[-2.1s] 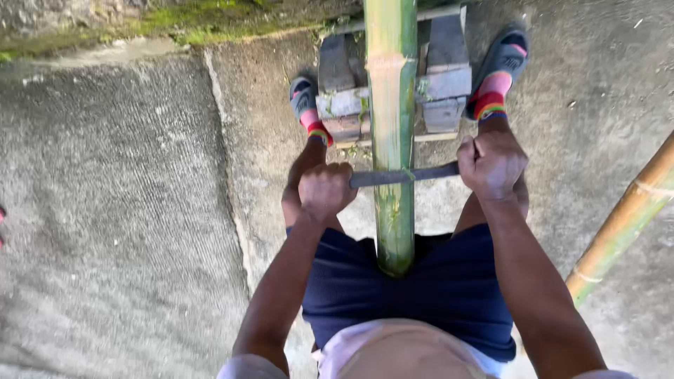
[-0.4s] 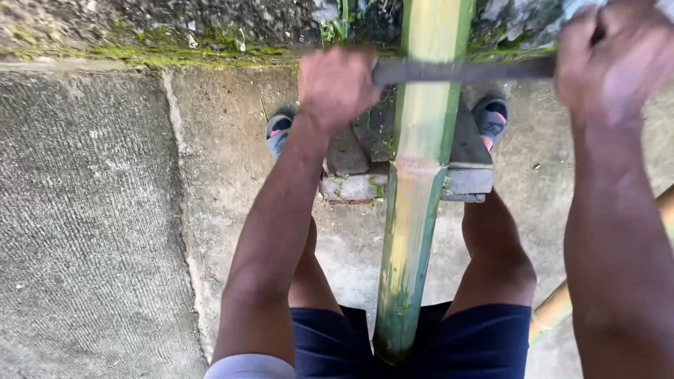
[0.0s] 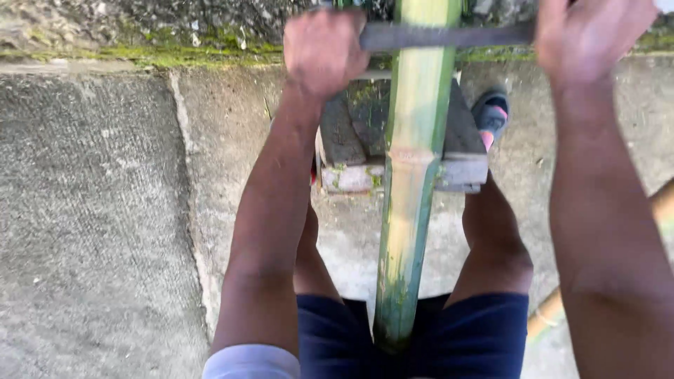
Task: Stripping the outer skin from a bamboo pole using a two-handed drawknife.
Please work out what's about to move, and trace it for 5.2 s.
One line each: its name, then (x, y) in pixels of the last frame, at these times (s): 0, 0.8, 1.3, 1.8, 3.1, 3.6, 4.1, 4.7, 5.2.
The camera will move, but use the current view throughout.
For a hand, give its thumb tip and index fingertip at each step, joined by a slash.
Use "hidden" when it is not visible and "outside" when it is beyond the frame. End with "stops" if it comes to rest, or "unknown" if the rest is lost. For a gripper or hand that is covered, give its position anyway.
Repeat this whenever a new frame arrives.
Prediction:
two-handed metal drawknife: (448, 36) (424, 261) (419, 51) (428, 37) (430, 132) (426, 34) (420, 182) outside (406, 225)
left hand: (360, 39)/(352, 31) (361, 255)/(356, 256) (340, 59)/(335, 62) (349, 43)/(338, 34) (351, 130)/(348, 131) (340, 43)/(331, 43) (347, 169)/(342, 174) outside (345, 218)/(340, 221)
right hand: (566, 11)/(577, 11) (493, 234)/(502, 248) (522, 16)/(528, 34) unknown

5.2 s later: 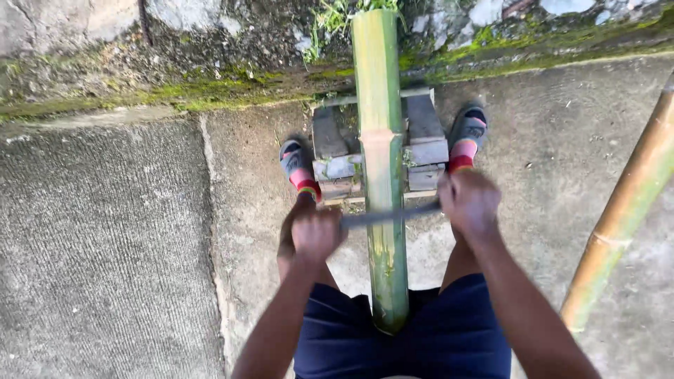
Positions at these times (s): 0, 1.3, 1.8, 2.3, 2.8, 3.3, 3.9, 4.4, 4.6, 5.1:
two-handed metal drawknife: (391, 215) (390, 41) (389, 177) (392, 153) (403, 127) (402, 135) (400, 143) (399, 130) (398, 132) (396, 118)
left hand: (339, 213)/(334, 216) (322, 54)/(319, 55) (334, 173)/(331, 171) (339, 140)/(332, 146) (344, 128)/(339, 130) (349, 139)/(341, 134) (343, 134)/(337, 137) (342, 125)/(336, 121) (340, 133)/(336, 129) (337, 119)/(329, 122)

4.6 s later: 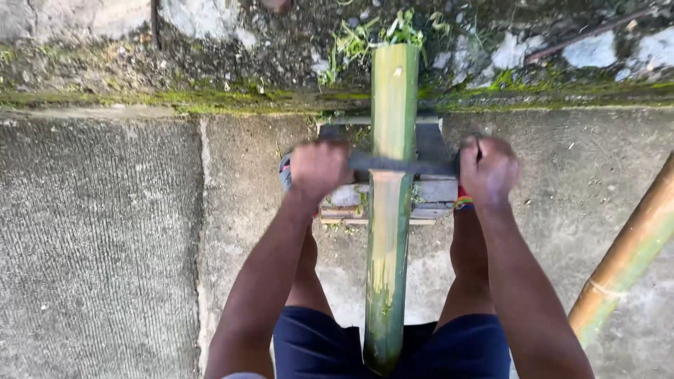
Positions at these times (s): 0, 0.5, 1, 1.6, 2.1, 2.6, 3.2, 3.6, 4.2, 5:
two-handed metal drawknife: (404, 165) (403, 151) (407, 229) (410, 188) (406, 140) (396, 240) (402, 181) (411, 65) (398, 249) (410, 116)
left hand: (345, 161)/(340, 156) (343, 146)/(334, 148) (349, 227)/(345, 225) (354, 189)/(349, 184) (345, 145)/(341, 145) (345, 230)/(339, 232) (349, 183)/(345, 173) (343, 80)/(338, 81) (342, 231)/(337, 238) (343, 127)/(343, 123)
right hand: (473, 137)/(478, 152) (470, 120)/(475, 137) (469, 202)/(474, 212) (477, 152)/(487, 174) (478, 113)/(484, 136) (457, 206)/(466, 221) (471, 142)/(481, 161) (484, 33)/(494, 47) (456, 216)/(461, 223) (475, 101)/(478, 113)

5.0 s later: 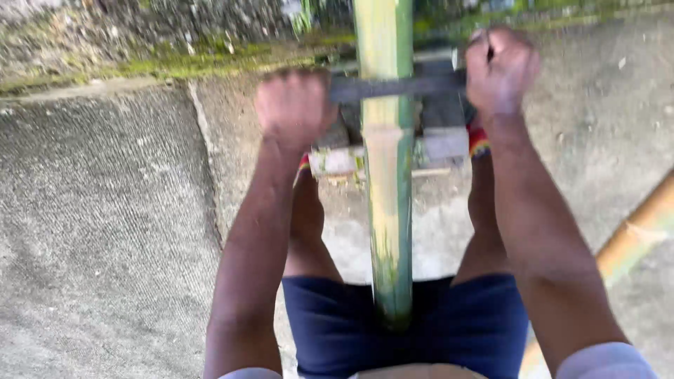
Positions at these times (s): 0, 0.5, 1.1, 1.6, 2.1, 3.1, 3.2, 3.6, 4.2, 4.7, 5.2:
two-handed metal drawknife: (398, 86) (406, 147) (401, 63) (410, 283) (409, 269) (403, 182) (403, 146) (408, 130) (413, 197) outside (405, 118)
left hand: (321, 109)/(320, 103) (340, 150)/(326, 160) (324, 60)/(318, 64) (356, 280)/(351, 283) (353, 280)/(350, 283) (338, 171)/(334, 187) (340, 143)/(332, 154) (340, 130)/(323, 136) (347, 184)/(343, 192) (333, 12)/(328, 10) (333, 109)/(322, 114)
right hand: (476, 59)/(482, 74) (478, 118)/(479, 132) (489, 22)/(496, 34) (464, 247)/(472, 260) (462, 247)/(471, 261) (471, 139)/(477, 160) (474, 107)/(479, 130) (482, 85)/(482, 104) (482, 163)/(484, 177) outside (485, 65)/(484, 71)

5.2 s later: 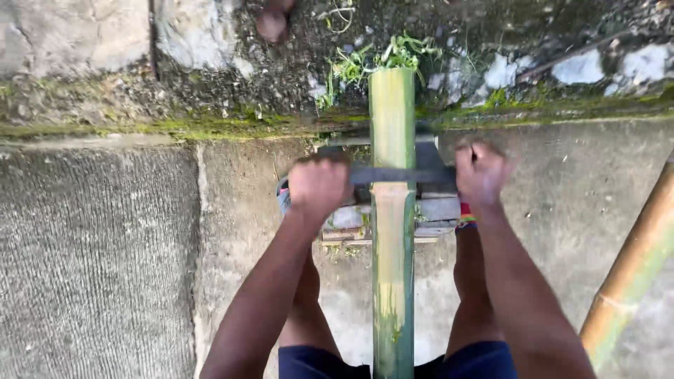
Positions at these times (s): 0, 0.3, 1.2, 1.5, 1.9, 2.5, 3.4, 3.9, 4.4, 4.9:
two-handed metal drawknife: (402, 175) (409, 150) (397, 216) (400, 150) (402, 93) (401, 79) (400, 81) (402, 115) (405, 115) (403, 303)
left hand: (339, 163)/(327, 167) (349, 145)/(332, 148) (345, 210)/(341, 211) (336, 154)/(333, 157) (338, 104)/(334, 107) (334, 90)/(335, 89) (330, 95)/(333, 95) (343, 135)/(342, 131) (346, 116)/(339, 122) (348, 293)/(344, 294)
right hand: (468, 135)/(467, 140) (474, 120)/(476, 133) (461, 176)/(469, 191) (470, 109)/(477, 127) (478, 35)/(489, 55) (485, 36)/(491, 54) (482, 29)/(487, 41) (481, 71)/(484, 86) (483, 72)/(489, 91) (433, 312)/(454, 296)

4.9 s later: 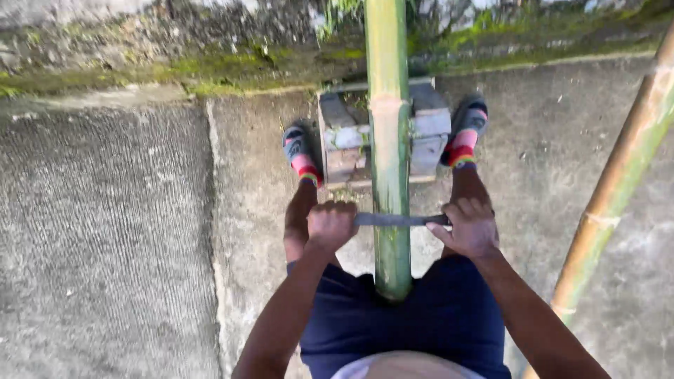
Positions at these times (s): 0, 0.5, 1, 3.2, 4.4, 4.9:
two-handed metal drawknife: (400, 220) (410, 116) (402, 18) outside (399, 15) (403, 124)
left hand: (350, 215)/(346, 215) (355, 113)/(352, 115) (344, 12)/(335, 20) (352, 23)/(352, 25) (345, 39)/(343, 45) (350, 135)/(349, 129)
right hand: (428, 225)/(446, 211) (459, 96)/(471, 102) outside/(468, 6) unknown

